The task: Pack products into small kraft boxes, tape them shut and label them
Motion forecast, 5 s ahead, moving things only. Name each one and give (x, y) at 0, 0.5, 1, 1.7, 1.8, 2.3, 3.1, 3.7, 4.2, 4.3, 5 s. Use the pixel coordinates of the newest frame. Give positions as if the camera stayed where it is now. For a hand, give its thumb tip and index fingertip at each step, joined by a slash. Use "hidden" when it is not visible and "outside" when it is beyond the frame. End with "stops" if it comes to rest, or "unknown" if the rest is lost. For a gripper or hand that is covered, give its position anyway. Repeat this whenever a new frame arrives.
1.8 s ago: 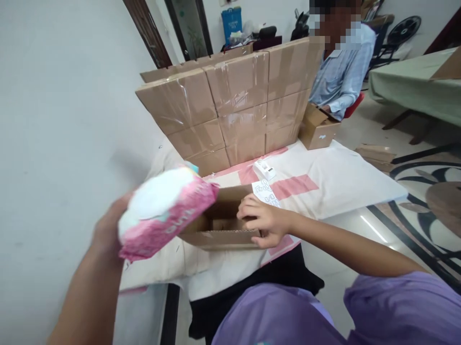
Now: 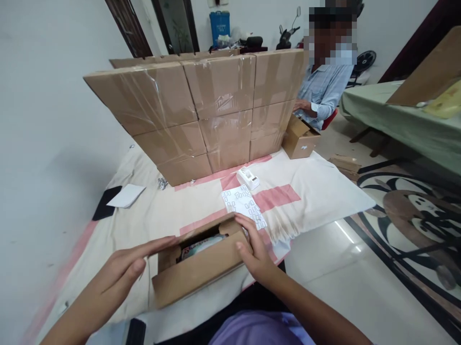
small kraft box: (202, 261) (199, 246) (184, 251) (166, 257) (163, 244) (171, 231) stops
white label sheet: (243, 207) (243, 207) (234, 209) (233, 202) stops
left hand: (152, 257)/(174, 241) (205, 267)/(198, 239) (174, 287)/(159, 256) (151, 290)/(131, 262) (154, 280)/(133, 253) (177, 256)/(169, 229) (195, 246)/(179, 229) stops
right hand: (237, 244)/(235, 221) (235, 232)/(232, 210) (243, 219)/(240, 206) (215, 239)/(203, 242) (208, 231)/(200, 237) (255, 179)/(252, 178) (250, 170)/(251, 174) (249, 172)/(251, 176) (247, 173)/(253, 173) (247, 174)/(254, 173) (248, 178)/(265, 178)

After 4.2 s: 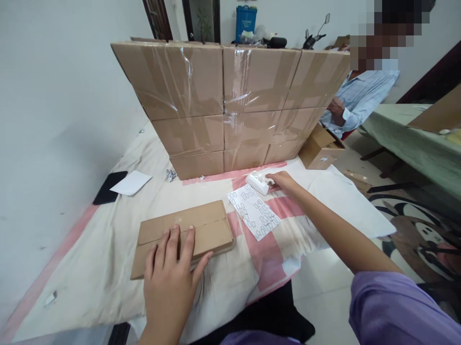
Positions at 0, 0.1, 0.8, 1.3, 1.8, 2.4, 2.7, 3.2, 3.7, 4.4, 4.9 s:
piece of clear tape: hidden hidden hidden hidden hidden hidden hidden (272, 189) (260, 230) (218, 295) (219, 339)
left hand: (204, 251)/(192, 229) (204, 251)/(192, 229) (205, 251)/(192, 228) (204, 251)/(192, 228) (204, 250)/(191, 229) (205, 251)/(191, 229) (205, 251)/(191, 229) (204, 249)/(191, 228) (204, 235)/(193, 217) (220, 299)/(217, 286) (215, 330)/(220, 331)
right hand: (262, 177)/(268, 179) (262, 179)/(270, 179) (264, 183)/(282, 186) (263, 184)/(279, 184) (266, 183)/(279, 189) (268, 184)/(280, 190) (269, 185)/(280, 191) (278, 189)/(280, 197) (272, 204)/(265, 230) (215, 286)/(209, 300) (219, 313)/(211, 320)

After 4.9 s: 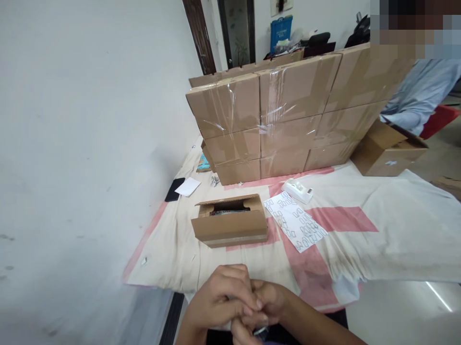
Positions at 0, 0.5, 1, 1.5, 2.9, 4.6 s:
piece of clear tape: (258, 326) (227, 282) (227, 274) (223, 273) (230, 206) (230, 206)
left hand: (255, 310)/(259, 316) (222, 275)/(228, 281) (219, 276)/(229, 266) (221, 268)/(225, 268) (226, 209)/(227, 205) (310, 265)/(314, 241)
right hand: (258, 305)/(250, 312) (236, 288)/(239, 302) (234, 294)/(231, 278) (229, 277)/(226, 261) (234, 213)/(233, 200) (279, 206)/(271, 202)

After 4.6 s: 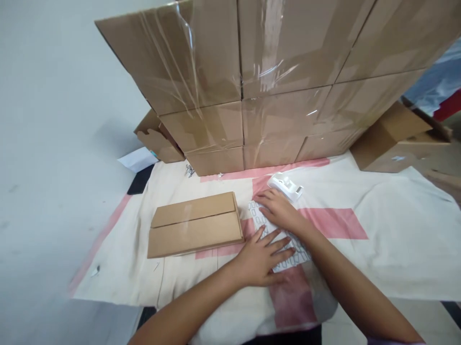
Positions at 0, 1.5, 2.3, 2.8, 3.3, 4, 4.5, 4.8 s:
small label sticker: hidden hidden (261, 261) (247, 287) (252, 297) (255, 257) (239, 230) (239, 231)
left hand: (288, 281)/(296, 252) (290, 263)/(296, 264) (259, 265)/(258, 259) (245, 283)/(244, 294) (253, 305)/(240, 308) (224, 272)/(216, 272) (188, 232)/(198, 210) (189, 234)/(199, 211)
right hand: (262, 206)/(252, 201) (263, 200)/(259, 203) (269, 264)/(260, 264) (251, 289)/(249, 292) (256, 294)/(250, 299) (261, 251)/(256, 260) (245, 232)/(238, 233) (245, 234)/(237, 231)

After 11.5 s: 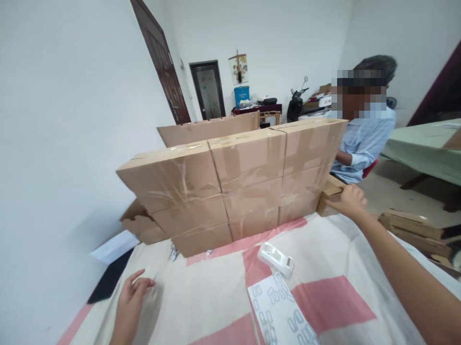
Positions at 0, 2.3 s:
small kraft box: (331, 195) (374, 246)
small kraft box: (143, 223) outside
left hand: (148, 277)/(143, 272) outside
right hand: (324, 192)/(339, 190) outside

